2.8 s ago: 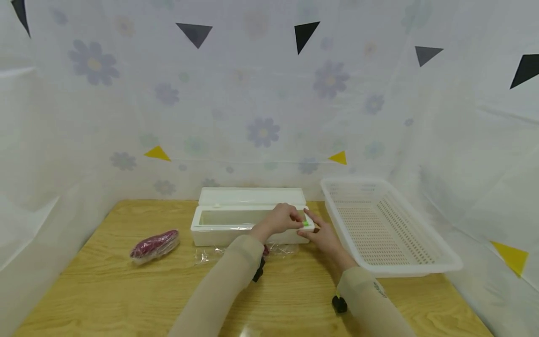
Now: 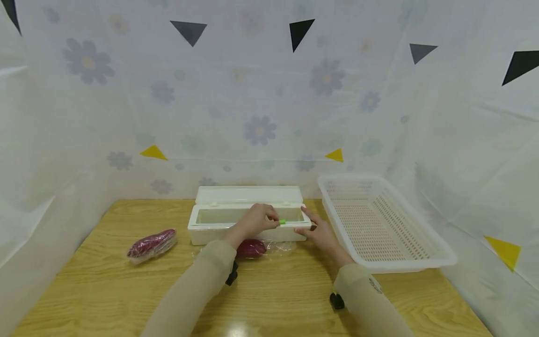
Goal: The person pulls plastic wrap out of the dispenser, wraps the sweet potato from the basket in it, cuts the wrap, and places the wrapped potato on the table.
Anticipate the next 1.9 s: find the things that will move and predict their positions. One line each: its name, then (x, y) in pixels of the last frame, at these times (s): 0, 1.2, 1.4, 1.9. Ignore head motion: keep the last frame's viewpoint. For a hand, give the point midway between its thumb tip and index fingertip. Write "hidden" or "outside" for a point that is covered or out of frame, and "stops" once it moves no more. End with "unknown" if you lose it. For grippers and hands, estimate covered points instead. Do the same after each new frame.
green cutter slider: hidden (253, 224) (251, 224) (235, 224)

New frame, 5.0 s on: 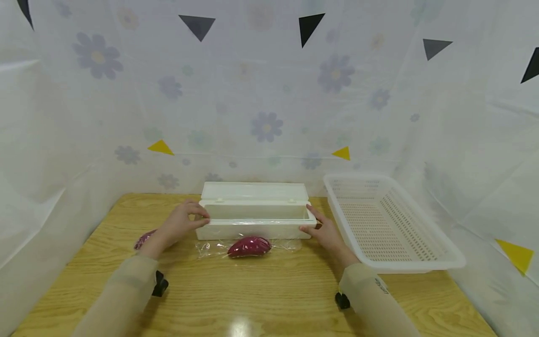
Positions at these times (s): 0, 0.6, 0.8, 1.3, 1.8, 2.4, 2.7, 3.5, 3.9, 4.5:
purple sweet potato: (250, 246) (250, 246) (250, 246) (250, 246) (250, 246) (249, 259) (249, 261) stops
clear plastic wrap sheet: (251, 240) (251, 240) (251, 240) (251, 240) (256, 245) (257, 255) (256, 259) (257, 268) (259, 272) (250, 267)
left hand: (212, 221) (207, 220) (207, 220) (215, 224) (214, 229) (209, 237) (206, 240) (195, 260) (218, 252) (248, 262)
right hand: (306, 216) (307, 216) (306, 215) (308, 216) (309, 229) (308, 246) (309, 258) (311, 272) (289, 250) (258, 264)

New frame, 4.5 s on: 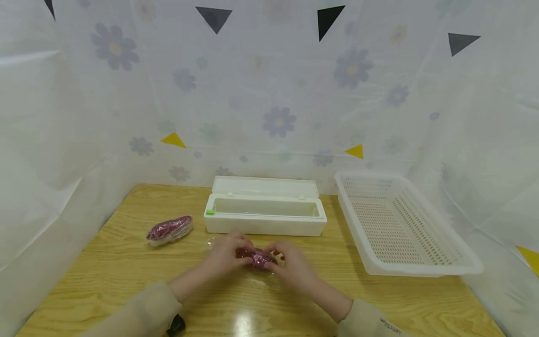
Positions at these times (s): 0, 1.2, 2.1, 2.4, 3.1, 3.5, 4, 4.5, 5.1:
purple sweet potato: (256, 258) (259, 254) (269, 261) stops
left hand: (256, 257) (260, 256) (269, 263) (264, 259) (231, 255) (220, 263) (226, 258) (241, 256) (262, 257)

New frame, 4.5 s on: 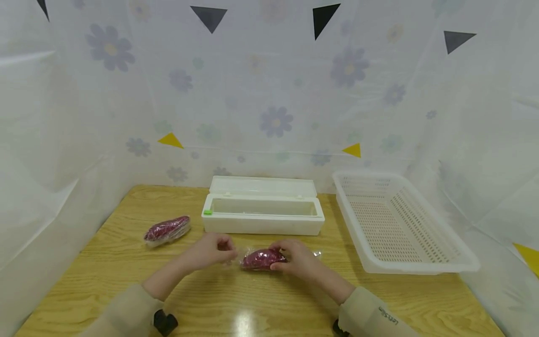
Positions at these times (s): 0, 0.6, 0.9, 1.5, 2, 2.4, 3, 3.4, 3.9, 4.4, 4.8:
clear plastic wrap sheet: (262, 259) (266, 259) (267, 258) (266, 258) (266, 258) (267, 257) (266, 257) (266, 257) (266, 257) (267, 257) (278, 254)
left hand: (239, 256) (260, 257) (264, 260) (265, 262) (268, 262) (265, 260) (264, 259) (263, 258) (267, 262) (265, 259) (255, 255)
right hand: (272, 259) (272, 259) (271, 259) (271, 258) (271, 258) (271, 258) (271, 258) (271, 257) (271, 258) (277, 249) (308, 239)

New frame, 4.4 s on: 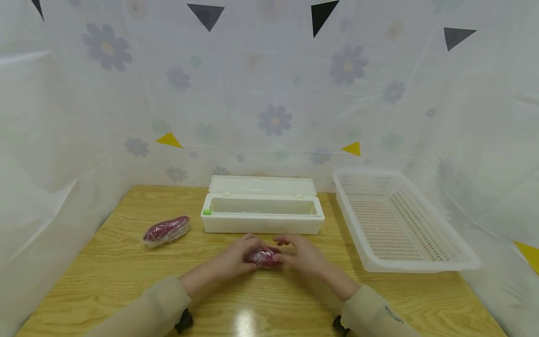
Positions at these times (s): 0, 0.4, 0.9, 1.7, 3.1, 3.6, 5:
clear plastic wrap sheet: (266, 256) (278, 253) (278, 254) (279, 255) (269, 253) stops
left hand: (264, 258) (254, 255) (254, 255) (254, 254) (266, 249) (265, 248) (264, 253)
right hand: (276, 249) (308, 238) (305, 256) (308, 250) (276, 245) (273, 246) (271, 256)

